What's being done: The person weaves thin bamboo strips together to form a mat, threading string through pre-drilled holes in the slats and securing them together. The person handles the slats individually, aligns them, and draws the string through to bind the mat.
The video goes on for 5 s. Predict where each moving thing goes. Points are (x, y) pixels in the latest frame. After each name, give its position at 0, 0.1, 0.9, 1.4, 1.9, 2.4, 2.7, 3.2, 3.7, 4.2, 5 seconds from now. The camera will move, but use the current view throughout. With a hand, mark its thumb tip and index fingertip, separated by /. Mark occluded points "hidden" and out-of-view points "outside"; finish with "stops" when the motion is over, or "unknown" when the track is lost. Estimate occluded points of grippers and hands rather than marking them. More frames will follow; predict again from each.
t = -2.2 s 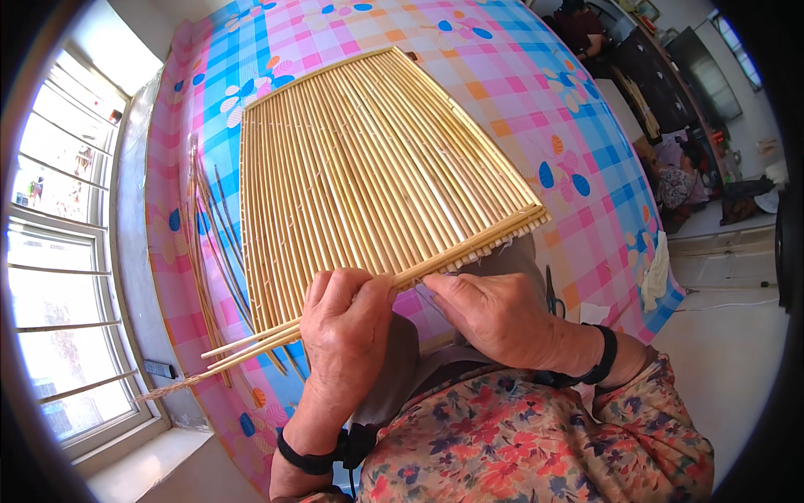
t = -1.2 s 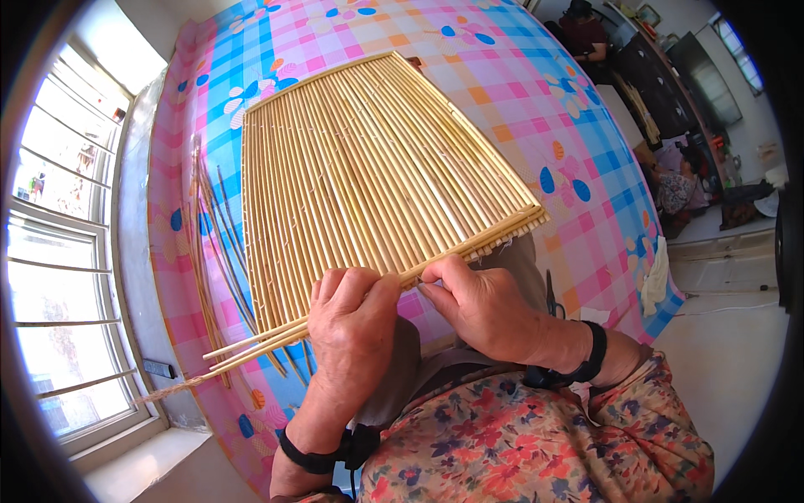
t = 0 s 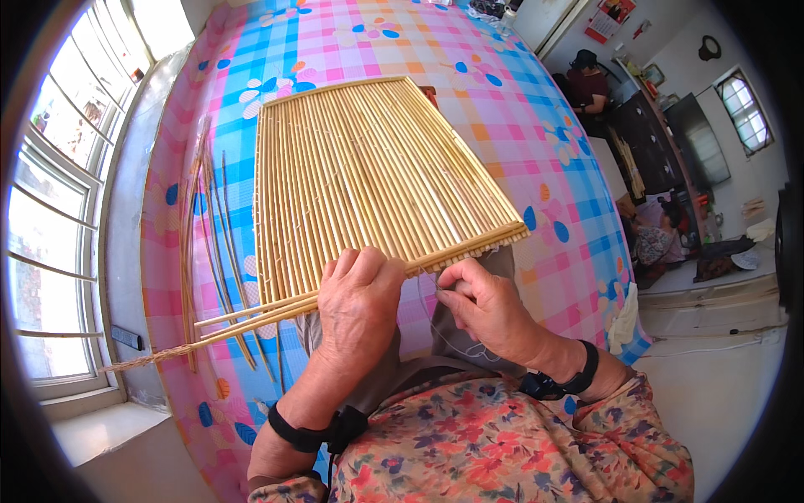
white string with needle: (455, 337) (454, 337) (468, 330) (463, 326) (438, 219) (423, 231) (455, 127) (424, 171) (410, 193) (405, 195) (403, 172)
right hand: (442, 292)/(445, 284) (441, 290)/(445, 283) (423, 250)/(431, 245) (389, 163)/(390, 172) (439, 139)/(435, 141) (424, 250)/(418, 245) (483, 33)/(479, 37) (440, 142)/(437, 148) (418, 249)/(408, 241) (414, 240)/(412, 241) (419, 96)/(415, 107)

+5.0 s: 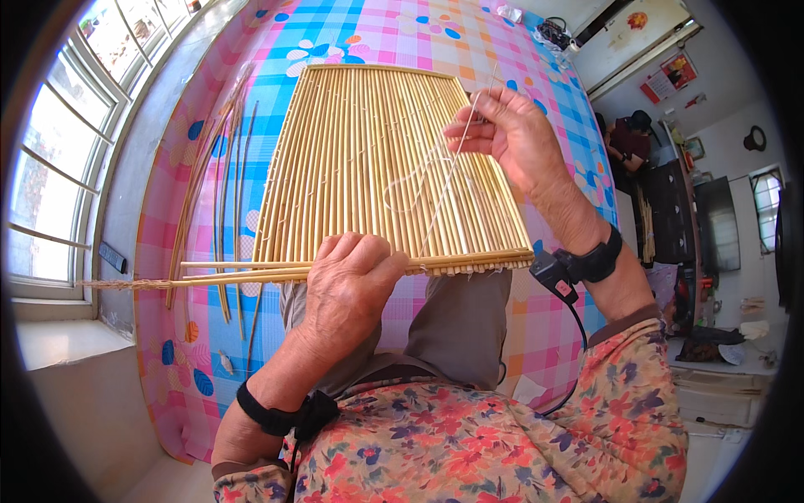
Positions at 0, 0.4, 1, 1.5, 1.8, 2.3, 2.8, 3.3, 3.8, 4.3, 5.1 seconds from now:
bamboo slat mat: (384, 166) (382, 165) (386, 163) (392, 157) (383, 160) (380, 173) (379, 195) (377, 197) (377, 193) (377, 178) (379, 191)
white string with needle: (433, 170) (420, 161) (417, 150) (478, 155) (463, 157) (462, 176) (458, 180) stops
left hand: (389, 274)/(401, 262) (392, 277)/(408, 261) (391, 278)/(411, 261) (370, 265)/(379, 250) (361, 278)/(368, 261) (355, 320)/(365, 295) (346, 322)/(359, 308) (345, 324)/(358, 311) (347, 315)/(359, 302) (352, 314)/(363, 295) (353, 319)/(365, 306)
right hand: (472, 100)/(464, 110) (439, 68)/(431, 71) (415, 53)/(406, 58) (611, 93)/(601, 87) (521, 170)/(516, 161) (456, 289)/(452, 284) (460, 301)/(431, 290) (460, 303)/(432, 289) (457, 308)/(450, 293) (455, 294)/(443, 291) (486, 308)/(444, 296)

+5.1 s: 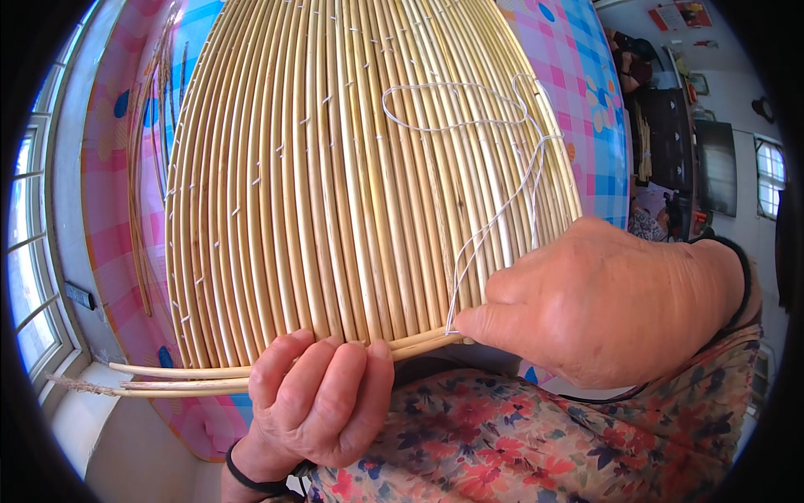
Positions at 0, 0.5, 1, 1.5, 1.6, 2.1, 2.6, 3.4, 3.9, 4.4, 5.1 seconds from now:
bamboo slat mat: (367, 156) (361, 150) (347, 130) (345, 130) (345, 130) (342, 132) (340, 137) (345, 135) (350, 131) (345, 134) (385, 163)
white string with needle: (498, 136) (496, 135) (506, 144) (506, 143) (504, 143) (507, 144) (501, 146) (493, 137) (500, 140) (496, 137) (558, 201)
left hand: (364, 368)/(378, 355) (364, 357)/(377, 339) (359, 322)/(372, 302) (360, 311)/(370, 297) (361, 313)/(370, 298) (361, 321)/(367, 307) (362, 331)/(367, 309) (358, 341)/(364, 317) (358, 330)/(362, 307) (361, 327)/(364, 302) (354, 270)/(370, 254)
right hand: (540, 343)/(485, 325) (516, 339)/(502, 328) (522, 288)/(496, 276) (517, 278)/(524, 274) (516, 280)/(523, 275) (505, 292)/(516, 286) (501, 300)/(513, 295) (490, 319)/(459, 299) (475, 310)/(463, 295) (458, 313)/(460, 300) (535, 303)/(544, 283)

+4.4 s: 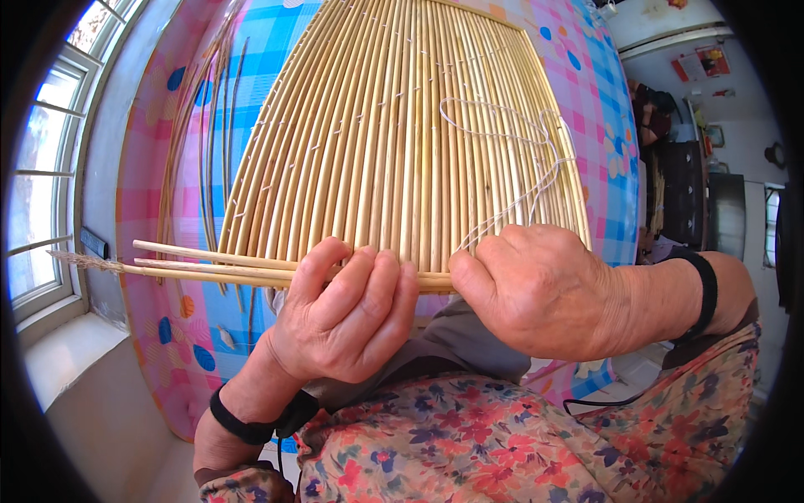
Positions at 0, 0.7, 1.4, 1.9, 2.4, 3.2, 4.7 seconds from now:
bamboo slat mat: (411, 128) (455, 135) (604, 4) outside outside (601, 118) (541, 122)
white string with needle: (525, 148) (569, 179) (578, 14) outside (430, 69) (531, 127) (505, 180)
left hand: (394, 296)/(403, 270) (402, 236)/(424, 214) outside outside unknown
right hand: (481, 294)/(485, 280) (551, 274)/(559, 253) (587, 18)/(546, 23) outside (461, 287)/(470, 276) (539, 226)/(527, 178) (482, 245)/(464, 221)

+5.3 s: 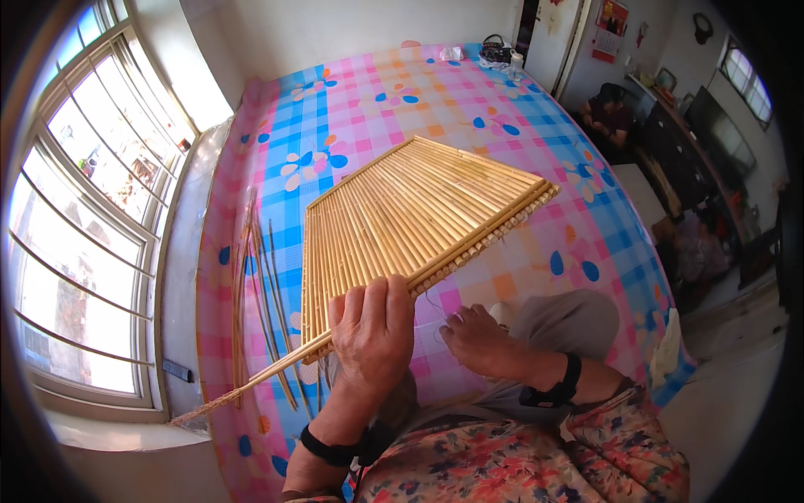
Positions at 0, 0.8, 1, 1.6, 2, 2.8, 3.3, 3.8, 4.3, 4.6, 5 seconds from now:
bamboo slat mat: (402, 216) (403, 225) (407, 225) (402, 258) (394, 280) (393, 303) (408, 253) (431, 189) (421, 230) (420, 262) (412, 291)
white string with needle: (437, 319) (438, 332) (443, 342) (440, 383) (420, 419) (402, 443) (420, 410) (438, 372) (456, 331) (534, 323) hidden
left hand: (402, 300)/(399, 280) (413, 308)/(403, 285) (412, 315)/(406, 296) (408, 358)/(405, 343) (399, 384)/(400, 375) (376, 400)/(380, 393) (392, 338)/(396, 315) (425, 248)/(433, 203) (420, 316)/(424, 288) (418, 360)/(421, 337) (409, 390)/(414, 372)
right hand: (447, 342)/(451, 325) (447, 360)/(453, 358) (450, 359)/(448, 373) (446, 382)/(454, 400) (429, 434)/(447, 425) (427, 463)/(430, 450) (414, 426)/(440, 405) (420, 319)/(429, 332) (476, 379)/(482, 358) (479, 357)/(465, 345) (485, 393)/(474, 383)

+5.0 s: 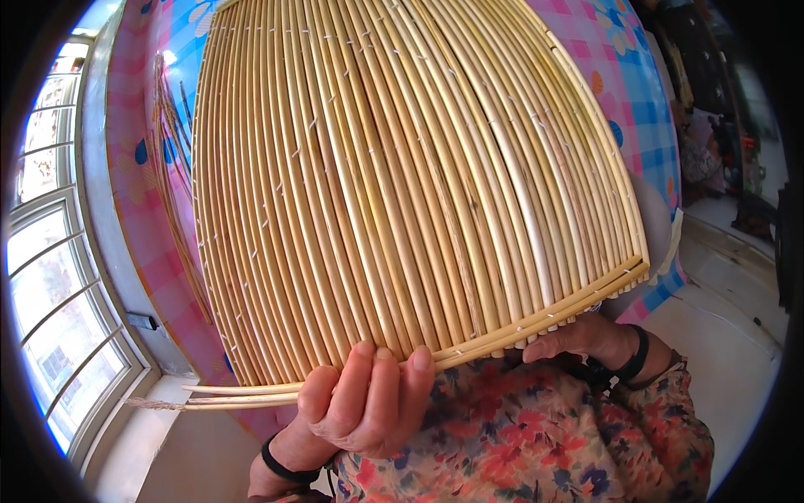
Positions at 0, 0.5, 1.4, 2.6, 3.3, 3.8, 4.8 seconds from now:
bamboo slat mat: (396, 176) (391, 170) outside (435, 37) (420, 124) stops
white string with needle: hidden hidden (587, 128) (538, 335) (534, 332) (510, 353) (485, 392)
right hand: (518, 358)/(501, 334) (513, 358)/(488, 331) (650, 241)/(644, 233) (544, 401)/(534, 393) (513, 410)/(510, 396) (635, 336)/(637, 330) (520, 386)/(516, 373)

